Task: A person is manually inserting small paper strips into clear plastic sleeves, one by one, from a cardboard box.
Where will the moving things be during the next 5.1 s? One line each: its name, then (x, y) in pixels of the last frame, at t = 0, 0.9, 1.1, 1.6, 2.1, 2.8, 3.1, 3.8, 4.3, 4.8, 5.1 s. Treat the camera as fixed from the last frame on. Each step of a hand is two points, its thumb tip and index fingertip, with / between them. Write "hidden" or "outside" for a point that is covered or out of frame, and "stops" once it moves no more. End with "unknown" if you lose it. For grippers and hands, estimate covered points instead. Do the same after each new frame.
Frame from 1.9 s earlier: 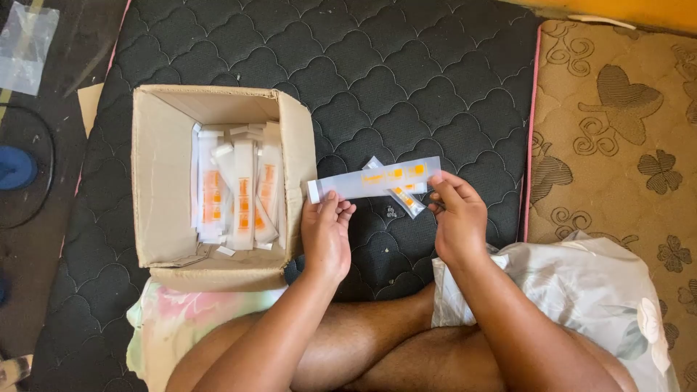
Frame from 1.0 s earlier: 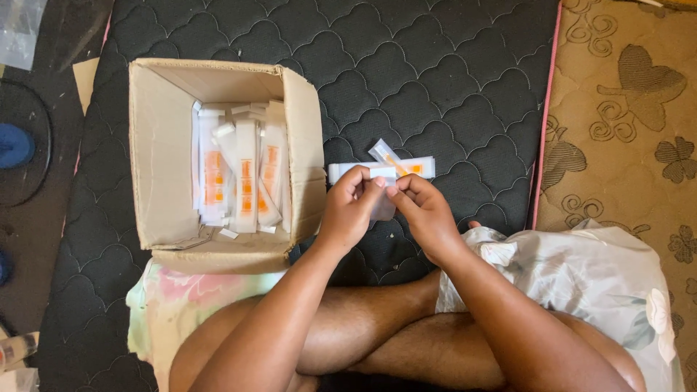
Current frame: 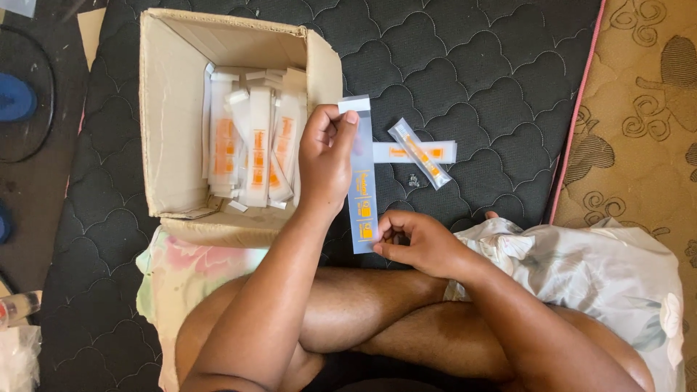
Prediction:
clear plastic sleeve with orange print: (360, 175) (445, 156) (452, 159) (444, 137) (442, 127) (404, 167) (413, 183) (379, 200) (371, 203) (452, 159) (445, 156)
left hand: (349, 113)/(351, 127) (427, 174)/(421, 182) (413, 169)/(411, 184) (373, 150)/(374, 160) (365, 140)/(368, 151) (398, 153)/(399, 165) (409, 161)/(408, 175) (370, 133)/(375, 141) (357, 123)/(358, 136) (409, 158)/(404, 152) (408, 162)/(403, 155)
right hand: (375, 249)/(372, 240) (424, 171)/(420, 182) (422, 171)/(419, 180) (469, 150)/(461, 149) (501, 140)/(493, 143) (423, 167)/(418, 158) (425, 167)/(421, 178) (384, 206)/(382, 213) (378, 262)/(381, 266) (423, 165)/(420, 185) (419, 166)/(419, 184)

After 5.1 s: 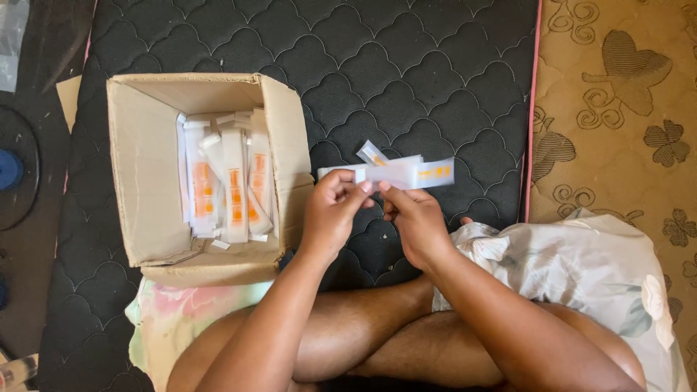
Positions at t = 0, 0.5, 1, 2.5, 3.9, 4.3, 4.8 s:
clear plastic sleeve with orange print: (405, 174) (391, 160) (385, 154) (397, 161) (357, 183) (368, 195) (334, 210)
left hand: (370, 184)/(366, 178) (328, 168)/(327, 163) (321, 164)/(322, 162) (348, 179)/(345, 175) (354, 175)/(354, 178) (365, 180)/(362, 189) (320, 156)/(320, 166)
right hand: (382, 186)/(386, 203) (418, 167)/(413, 169) (457, 156)/(448, 155) (401, 180)/(409, 179) (386, 185)/(391, 171) (376, 193)/(377, 192) (347, 243)/(347, 236)

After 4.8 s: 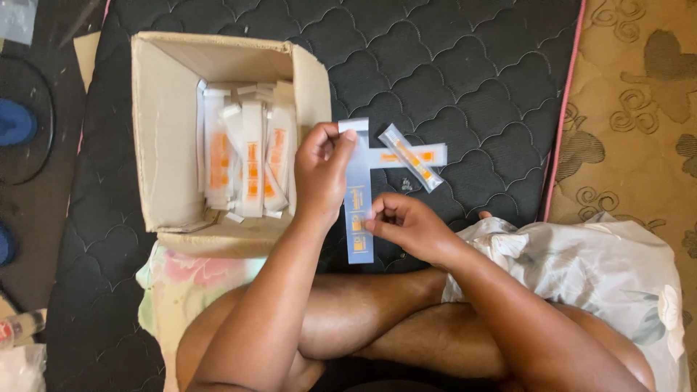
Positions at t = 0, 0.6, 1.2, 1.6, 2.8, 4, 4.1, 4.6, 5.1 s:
clear plastic sleeve with orange print: (357, 191) (352, 189) (432, 164) (430, 155) (404, 136) (367, 206) (362, 206) (357, 210) (432, 161)
left hand: (349, 132)/(349, 143) (345, 123)/(344, 136) (393, 161)/(392, 165) (381, 158)/(382, 170) (334, 140)/(340, 148) (358, 141)/(361, 150) (351, 138)/(355, 146) (346, 132)/(346, 144) (397, 166)/(390, 152)
right hand: (366, 225)/(366, 218) (359, 260)/(357, 254) (409, 173)/(410, 191) (421, 164)/(417, 175) (459, 151)/(470, 134) (367, 217)/(366, 219) (366, 231)/(366, 232) (366, 261)/(369, 261) (406, 172)/(407, 187)

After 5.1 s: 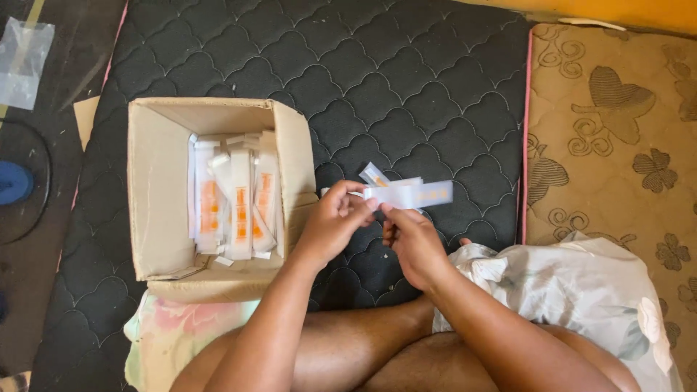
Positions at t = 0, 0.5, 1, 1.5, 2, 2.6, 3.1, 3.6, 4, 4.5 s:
clear plastic sleeve with orange print: (407, 196) (411, 184) (396, 173) (395, 171) (394, 171) (389, 198) (416, 195) (407, 184) (390, 175) (388, 173)
left hand: (374, 203)/(368, 190) (355, 195)/(354, 189) (333, 186)/(335, 182) (335, 185)/(335, 182) (332, 181)/(335, 175) (353, 200)/(366, 199) (378, 208)/(373, 195) (352, 190)/(347, 185) (336, 185)/(335, 179) (333, 184)/(332, 178)
right hand: (385, 207)/(387, 222) (404, 194)/(401, 198) (445, 179)/(443, 177) (457, 177)/(455, 169) (456, 177)/(454, 168) (389, 206)/(381, 212) (388, 202)/(387, 207) (403, 192)/(407, 193) (438, 183)/(441, 182) (448, 182)/(448, 177)

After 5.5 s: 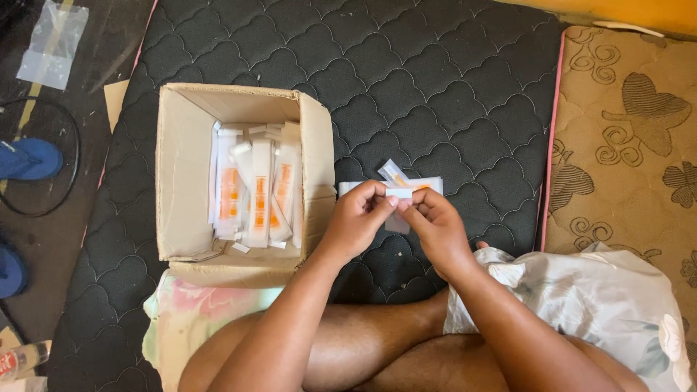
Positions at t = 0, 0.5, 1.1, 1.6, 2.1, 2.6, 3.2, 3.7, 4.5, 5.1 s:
clear plastic sleeve with orange print: (399, 209) (366, 229) (357, 221) (371, 216) (445, 194) (430, 170) (422, 162) (420, 160) (384, 225) (381, 218)
left hand: (396, 199)/(392, 204) (357, 172)/(358, 180) (347, 164)/(347, 173) (351, 163)/(360, 154) (405, 200)/(401, 208) (356, 178)/(358, 184) (348, 174)/(350, 182) (346, 169)/(345, 174) (387, 200)/(387, 209) (371, 182)/(371, 190)
right hand: (400, 203)/(399, 206) (375, 239)/(371, 237) (368, 295)/(370, 290) (359, 275)/(359, 273) (408, 197)/(408, 217) (444, 179)/(436, 187) (475, 172)/(469, 179) (471, 173)/(466, 183) (405, 200)/(400, 200) (382, 229)/(379, 230)

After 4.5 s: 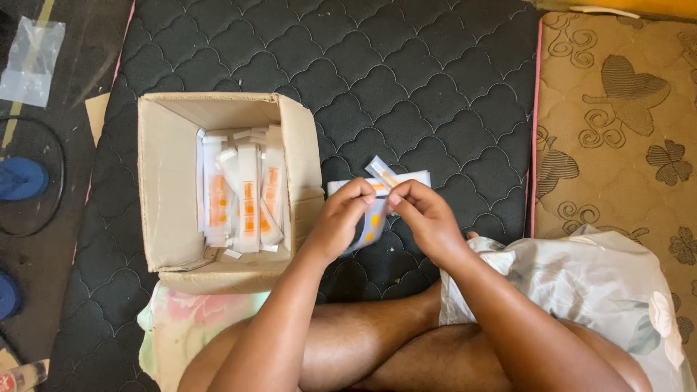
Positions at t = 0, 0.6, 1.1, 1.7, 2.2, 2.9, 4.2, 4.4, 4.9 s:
clear plastic sleeve with orange print: (370, 223) (367, 217) (350, 237) (395, 190) (410, 181) (399, 159) (411, 196) (404, 191) (412, 187)
left hand: (371, 198)/(372, 207) (354, 181)/(355, 189) (333, 170)/(332, 177) (347, 171)/(365, 170) (372, 188)/(368, 181) (339, 170)/(340, 167) (376, 200)/(379, 200) (364, 194)/(369, 169) (375, 196)/(372, 185)
right hand: (389, 197)/(385, 197) (368, 227)/(366, 228) (360, 291)/(363, 289) (386, 208)/(386, 222) (398, 190)/(396, 203) (463, 163)/(462, 157) (390, 201)/(380, 211) (391, 195)/(389, 199) (392, 193)/(395, 196)

